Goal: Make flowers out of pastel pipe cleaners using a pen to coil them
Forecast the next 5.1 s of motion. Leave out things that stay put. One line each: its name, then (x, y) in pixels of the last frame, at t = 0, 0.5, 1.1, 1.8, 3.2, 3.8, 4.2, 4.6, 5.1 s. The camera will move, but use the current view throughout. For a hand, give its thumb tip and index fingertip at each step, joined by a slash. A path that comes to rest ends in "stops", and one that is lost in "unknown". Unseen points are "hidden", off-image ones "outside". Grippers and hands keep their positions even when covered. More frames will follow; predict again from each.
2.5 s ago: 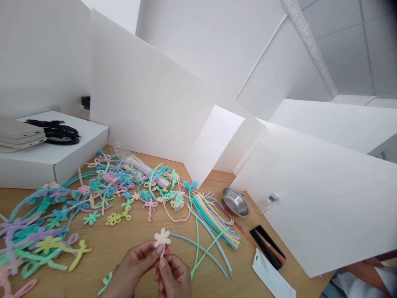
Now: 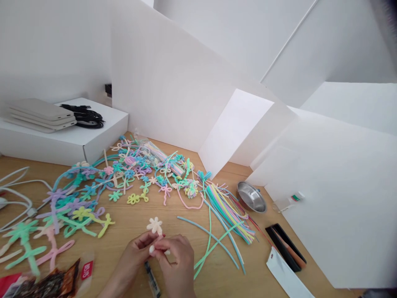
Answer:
cream pipe cleaner flower: (154, 233) (170, 226) (173, 226) (166, 226) (174, 236) (178, 233) (179, 234) (179, 236) (169, 263)
right hand: (154, 250)/(153, 248) (165, 246)/(164, 241) (172, 241)/(170, 239) (185, 238)/(184, 232) (182, 248)/(172, 239) (177, 249)/(178, 236) unknown

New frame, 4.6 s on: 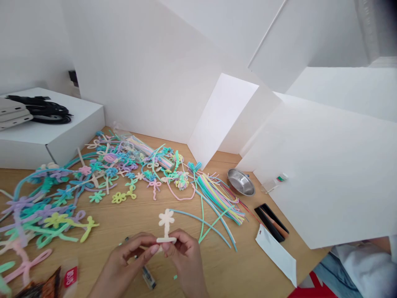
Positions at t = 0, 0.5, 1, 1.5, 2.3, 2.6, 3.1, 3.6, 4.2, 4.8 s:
cream pipe cleaner flower: (167, 229) (159, 257) (148, 250) (150, 256) (148, 256) (147, 253) (145, 247) (137, 251) (141, 253) (147, 258)
left hand: (157, 244)/(159, 239) (160, 262)/(164, 251) (156, 236)/(160, 231) (160, 239)/(161, 234) (157, 234)/(154, 230) (158, 233)/(155, 229) (155, 238)/(151, 237) (143, 233)/(145, 235) (149, 238)/(145, 235) (151, 249)/(150, 248)
right hand: (163, 244)/(162, 248) (157, 268)/(157, 264) (163, 240)/(159, 236) (162, 236)/(157, 235) (162, 238)/(155, 235) (161, 240)/(155, 236) (159, 241)/(153, 242) (152, 247)/(154, 230) (159, 244)/(155, 243) (161, 241)/(159, 255)

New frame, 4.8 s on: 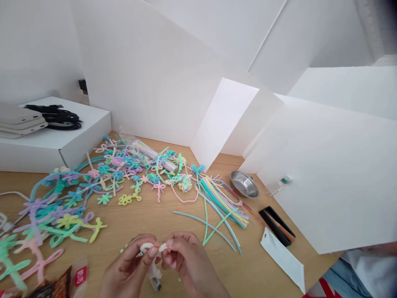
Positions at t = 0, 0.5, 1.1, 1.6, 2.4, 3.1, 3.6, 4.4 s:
cream pipe cleaner flower: (154, 257) (157, 257) (166, 253) (167, 260) (164, 272) (163, 248) (158, 251) (151, 252)
left hand: (158, 248)/(157, 248) (167, 247)/(167, 249) (174, 252)/(174, 266) (170, 248)/(170, 267) (171, 263)/(165, 286) (156, 256)/(164, 242) (160, 247)/(167, 238) (162, 237)/(161, 239)
right hand: (168, 241)/(166, 255) (161, 253)/(161, 232) (168, 240)/(165, 243) (170, 238)/(165, 241) (169, 261)/(165, 260) (167, 243)/(167, 248) (174, 232)/(177, 229) (162, 249)/(156, 247)

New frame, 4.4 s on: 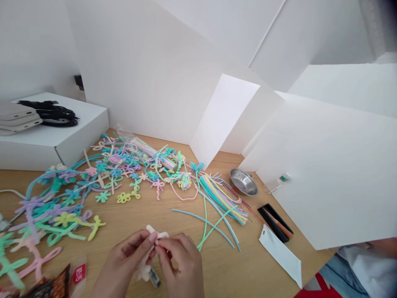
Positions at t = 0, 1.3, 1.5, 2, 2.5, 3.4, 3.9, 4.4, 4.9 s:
cream pipe cleaner flower: (150, 250) (162, 260) (160, 254) (157, 245) (155, 244) (155, 269) (156, 289) (157, 286) (163, 232)
left hand: (160, 236)/(160, 238) (169, 261)/(164, 270) (166, 255)/(162, 266) (158, 254)/(159, 250) (158, 243)/(158, 241) (159, 262)/(160, 271) (158, 290)/(156, 293) (160, 288)/outside (151, 238)/(148, 227)
right hand: (161, 248)/(154, 245) (171, 254)/(168, 258) (171, 252)/(164, 258) (165, 247)/(160, 251) (162, 251)/(158, 247) (162, 263)/(161, 267) (157, 281)/(162, 281) (161, 281)/(161, 277) (173, 238)/(170, 242)

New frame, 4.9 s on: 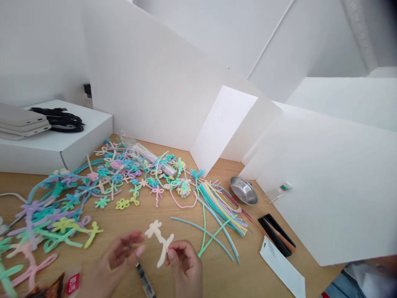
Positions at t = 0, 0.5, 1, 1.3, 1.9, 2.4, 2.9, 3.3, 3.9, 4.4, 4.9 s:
cream pipe cleaner flower: (161, 240) (158, 239) (156, 243) (159, 240) (154, 229) (146, 230) (142, 231) (141, 236) (155, 223) (152, 227) (152, 227)
left hand: (149, 245)/(147, 234) (157, 257)/(160, 247) (160, 264)/(165, 251) (159, 260)/(161, 250) (149, 244)/(154, 231) (147, 240)/(150, 230) (151, 243)/(152, 233) (153, 248)/(150, 242) (147, 237)/(149, 230) (147, 236)/(148, 236) (143, 232)/(149, 228)
right hand: (172, 247)/(169, 251) (166, 255)/(165, 248) (165, 258)/(169, 250) (162, 264)/(166, 250) (156, 238)/(157, 239) (148, 243)/(148, 235) (153, 234)/(151, 235) (155, 236)/(154, 230) (154, 232)/(155, 231) (150, 237)/(151, 236) (157, 234)/(154, 234)

